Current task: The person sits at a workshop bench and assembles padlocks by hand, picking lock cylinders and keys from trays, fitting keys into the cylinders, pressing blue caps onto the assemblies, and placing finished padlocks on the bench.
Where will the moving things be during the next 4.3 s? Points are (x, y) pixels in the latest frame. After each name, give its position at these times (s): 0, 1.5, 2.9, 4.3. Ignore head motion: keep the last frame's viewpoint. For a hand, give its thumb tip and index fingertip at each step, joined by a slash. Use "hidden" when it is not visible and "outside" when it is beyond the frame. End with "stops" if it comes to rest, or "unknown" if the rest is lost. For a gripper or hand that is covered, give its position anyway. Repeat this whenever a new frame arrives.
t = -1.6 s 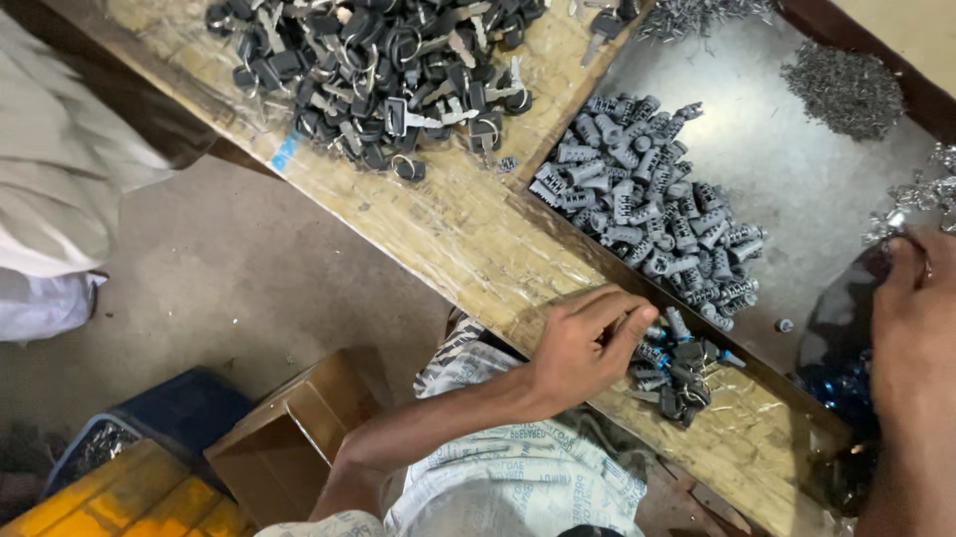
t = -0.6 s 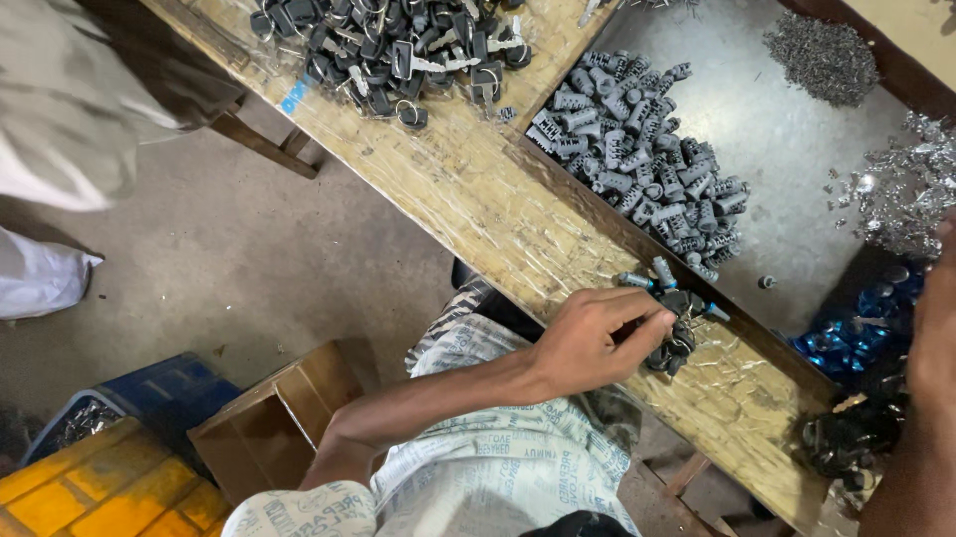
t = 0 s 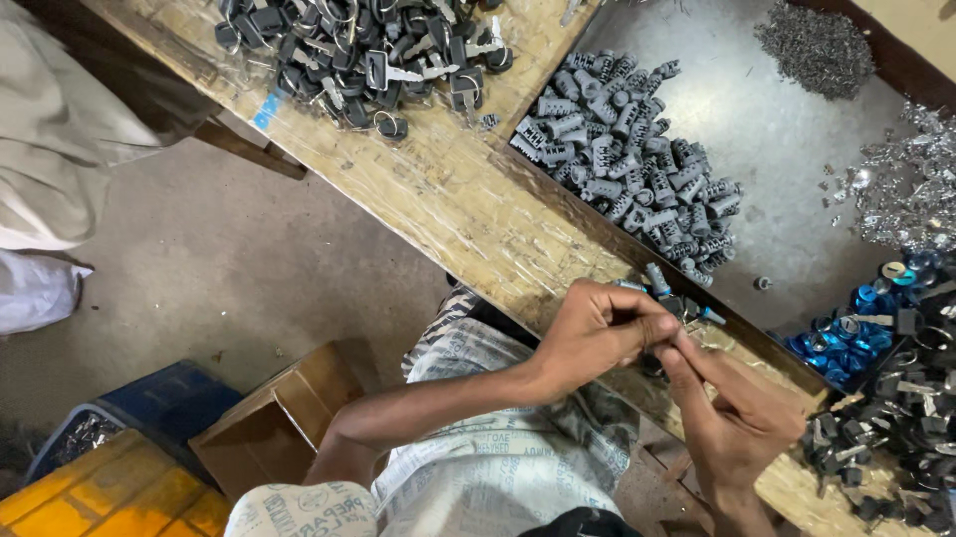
left hand: (674, 326)/(681, 330) (606, 293)/(606, 299) (675, 355)/(684, 351) (640, 287)/(645, 292)
right hand: (685, 357)/(701, 340) (789, 149)/(795, 158) (696, 355)/(700, 352) (735, 296)/(751, 290)

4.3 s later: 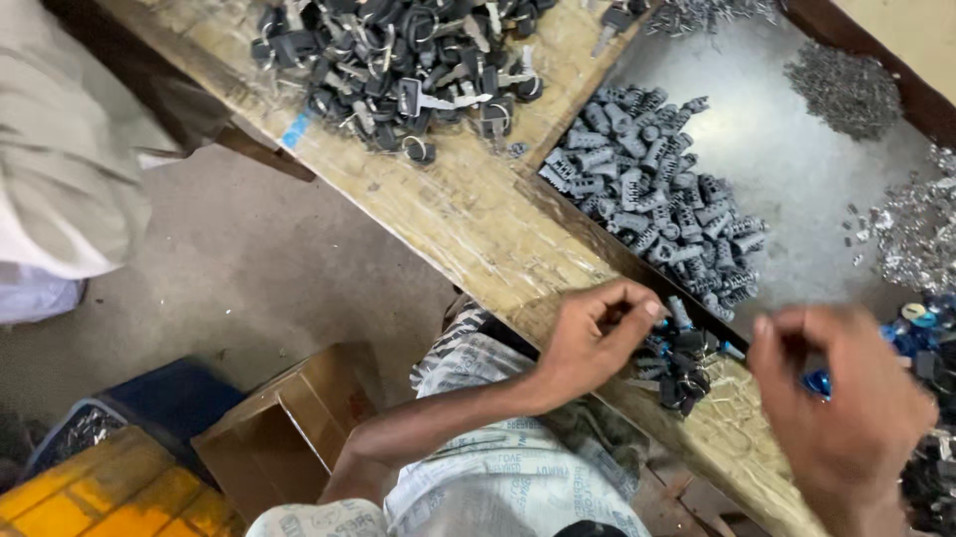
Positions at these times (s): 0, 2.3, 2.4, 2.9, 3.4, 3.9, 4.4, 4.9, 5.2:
grey lock cylinder: hidden hidden hidden hidden hidden hidden (618, 92) (788, 121) (817, 292)
short grey lock cylinder piece: hidden hidden hidden (710, 166) (642, 135) (569, 101) stops
left hand: (658, 314)/(663, 318) (643, 337)/(649, 347) (642, 336)/(648, 346) (648, 333)/(653, 342) (643, 330)/(651, 339) (655, 332)/(659, 340) (666, 305)/(674, 310) (662, 300)/(673, 310) (657, 308)/(655, 331)
right hand: (755, 329)/(772, 324) (746, 148)/(759, 145) (747, 152)/(760, 148) (712, 177)/(715, 156) (636, 94)/(646, 101) (651, 109)/(665, 97) (619, 104)/(623, 77) (756, 124)/(773, 73) (807, 302)/(820, 286)

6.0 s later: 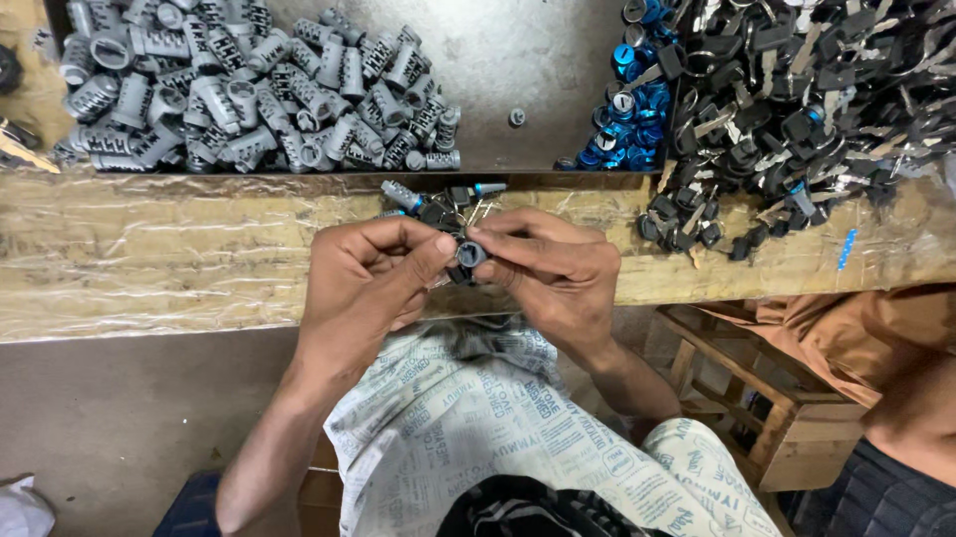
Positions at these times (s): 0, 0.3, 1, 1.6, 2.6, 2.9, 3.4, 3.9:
grey lock cylinder: (469, 255) (468, 258) (405, 287) (345, 259) (459, 385) (432, 351) (380, 286) hidden
left hand: (442, 250)/(450, 262) (451, 251)/(441, 261) (403, 287)/(393, 273) (332, 251)/(326, 251) (469, 368)/(473, 347) (426, 329)/(431, 317) (402, 274)/(398, 262) (378, 267)/(393, 248)
right hand: (478, 265)/(476, 232) (476, 274)/(482, 239) (573, 151)/(586, 147) (588, 70)/(614, 60) (459, 394)/(474, 352) (445, 361)/(439, 336) (450, 307)/(469, 292) (399, 281)/(447, 276)

